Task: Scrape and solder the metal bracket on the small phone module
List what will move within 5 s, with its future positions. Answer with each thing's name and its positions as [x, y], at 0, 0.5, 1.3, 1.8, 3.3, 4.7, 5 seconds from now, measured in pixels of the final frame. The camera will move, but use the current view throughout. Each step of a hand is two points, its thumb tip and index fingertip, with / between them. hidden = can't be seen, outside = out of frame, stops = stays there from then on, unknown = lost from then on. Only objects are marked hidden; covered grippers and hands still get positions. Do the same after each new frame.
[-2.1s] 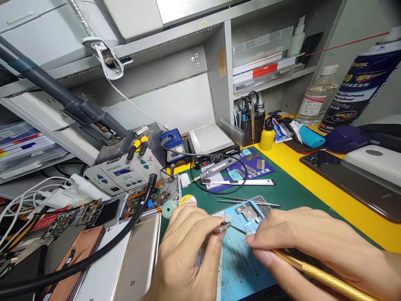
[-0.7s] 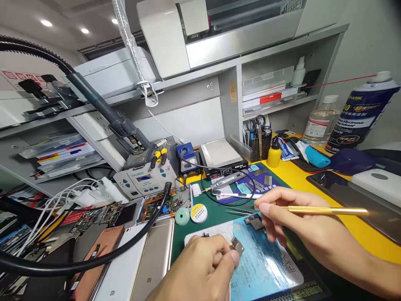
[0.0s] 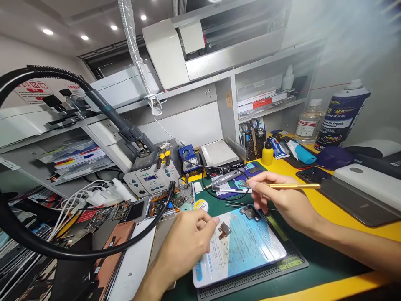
gold-handled craft knife: [282, 186] [279, 182] [282, 165] [268, 166] [241, 183] [233, 189] [233, 189]
gray soldering iron: [186, 155] [186, 155] [186, 155] [186, 155] [186, 155] [189, 154] [196, 146]
left hand: [219, 215]/[215, 239] [196, 248]/[202, 228] [218, 237]/[215, 223] [228, 240]/[226, 239] [229, 242]/[224, 241] [157, 191]/[146, 182] unknown
right hand: [245, 182]/[249, 188] [247, 179]/[249, 185] [256, 160]/[256, 163] [246, 170]/[244, 170] [243, 178]/[241, 174] [171, 163]/[174, 160] unknown

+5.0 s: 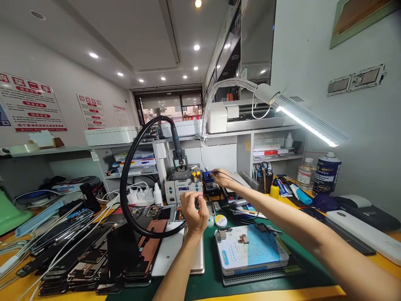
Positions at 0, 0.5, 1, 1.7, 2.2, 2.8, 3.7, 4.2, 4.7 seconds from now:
gray soldering iron: [220, 172] [230, 166] [260, 182] [268, 208] [275, 217] [288, 220] stops

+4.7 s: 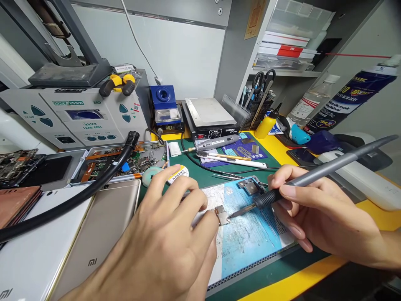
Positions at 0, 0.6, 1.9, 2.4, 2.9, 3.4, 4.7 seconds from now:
left hand: [208, 222]/[205, 233] [207, 222]/[205, 235] [213, 224]/[205, 235] [210, 219]/[204, 234] [212, 220]/[208, 235] [223, 225]/[213, 228] [211, 220]/[205, 234]

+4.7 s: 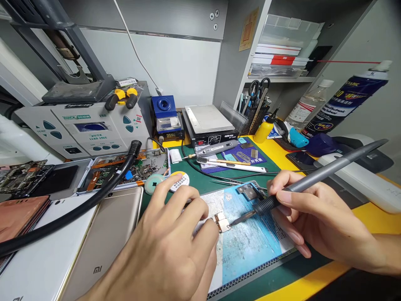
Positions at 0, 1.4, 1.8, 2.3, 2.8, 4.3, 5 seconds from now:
gray soldering iron: [301, 185] [302, 185] [303, 186] [303, 186] [304, 186] [315, 194] [318, 200]
left hand: [211, 226]/[206, 240] [214, 227]/[211, 240] [218, 228]/[214, 241] [225, 233]/[221, 238] [212, 225]/[211, 240] [216, 229]/[211, 242] [217, 228]/[213, 239]
right hand: [276, 194]/[274, 195] [273, 191]/[271, 195] [272, 192]/[272, 198] [274, 194]/[273, 197] [275, 192]/[269, 195] [281, 204]/[276, 207] [281, 205]/[276, 206]

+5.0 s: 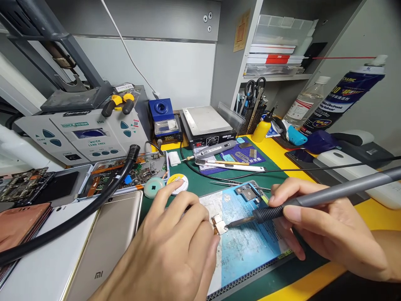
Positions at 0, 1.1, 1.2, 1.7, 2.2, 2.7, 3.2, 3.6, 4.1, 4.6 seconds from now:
gray soldering iron: [315, 199] [322, 208] [322, 208] [321, 207] [322, 207] [321, 207] [311, 195] [311, 195] [318, 202] [311, 195]
right hand: [279, 205]/[274, 206] [285, 218]/[277, 217] [284, 216]/[278, 217] [282, 214]/[277, 217] [271, 213]/[262, 198] [277, 210]/[276, 215] [275, 202]/[270, 205] [276, 204]/[272, 207] [277, 208]/[274, 212] [275, 202]/[271, 206]

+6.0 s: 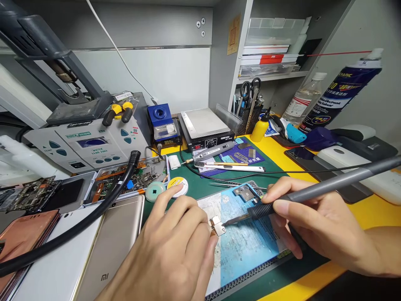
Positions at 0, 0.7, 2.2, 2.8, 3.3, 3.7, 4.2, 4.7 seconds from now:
gray soldering iron: [306, 193] [311, 201] [310, 205] [310, 207] [310, 207] [308, 202] [309, 205] [311, 207]
right hand: [271, 203]/[266, 205] [272, 208]/[270, 211] [267, 213]/[265, 214] [267, 215]/[264, 218] [265, 214]/[263, 217] [265, 210]/[264, 212] [267, 211]/[264, 215] [268, 218]/[266, 220]

